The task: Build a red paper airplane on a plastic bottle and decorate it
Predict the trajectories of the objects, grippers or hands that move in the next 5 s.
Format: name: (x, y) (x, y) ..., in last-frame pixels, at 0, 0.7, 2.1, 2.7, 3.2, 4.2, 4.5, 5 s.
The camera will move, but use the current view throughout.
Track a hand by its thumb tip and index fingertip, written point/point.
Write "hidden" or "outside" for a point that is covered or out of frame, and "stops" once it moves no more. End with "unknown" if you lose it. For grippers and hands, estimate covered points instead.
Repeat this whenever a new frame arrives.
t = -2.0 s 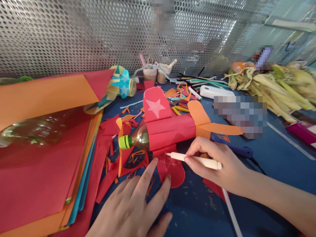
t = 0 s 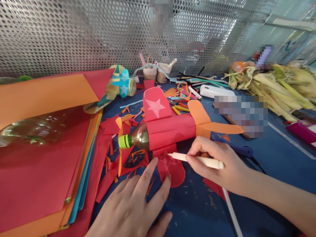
white marker pen: (196, 160) (189, 165) (190, 165) (191, 166) (192, 166) (193, 165) (194, 166) (191, 165)
right hand: (189, 157)/(196, 164) (182, 168)/(187, 168) (183, 166)/(189, 169) (184, 166)/(190, 170) (183, 166)/(190, 169) (186, 165)/(193, 171) (185, 165)/(192, 170) (185, 167)/(190, 170)

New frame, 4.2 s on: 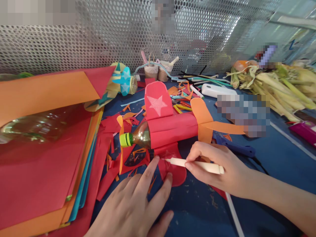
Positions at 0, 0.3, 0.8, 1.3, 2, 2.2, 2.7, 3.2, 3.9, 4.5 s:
right hand: (188, 164)/(195, 170) (186, 164)/(194, 169) (186, 166)/(192, 169) (184, 164)/(189, 166) (186, 162)/(193, 166) (186, 161)/(192, 165) (186, 161)/(192, 165) (187, 160)/(193, 165) (187, 163)/(194, 168) (186, 162)/(192, 166)

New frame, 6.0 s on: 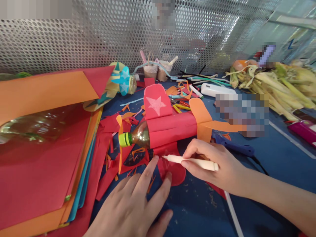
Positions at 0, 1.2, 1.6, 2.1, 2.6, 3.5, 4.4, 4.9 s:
white marker pen: (191, 162) (194, 162) (194, 163) (194, 162) (193, 162) (202, 162) (196, 162) (195, 162)
right hand: (183, 162)/(188, 165) (186, 161)/(192, 167) (186, 162)/(193, 167) (187, 161)/(194, 166) (186, 162)/(193, 167) (189, 159)/(195, 161) (185, 163)/(194, 164) (186, 162)/(195, 164)

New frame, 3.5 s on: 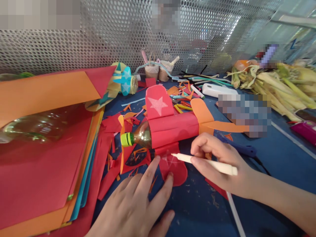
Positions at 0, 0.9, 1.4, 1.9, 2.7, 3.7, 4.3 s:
white marker pen: (204, 163) (198, 162) (197, 162) (198, 162) (201, 161) (198, 163) (197, 163)

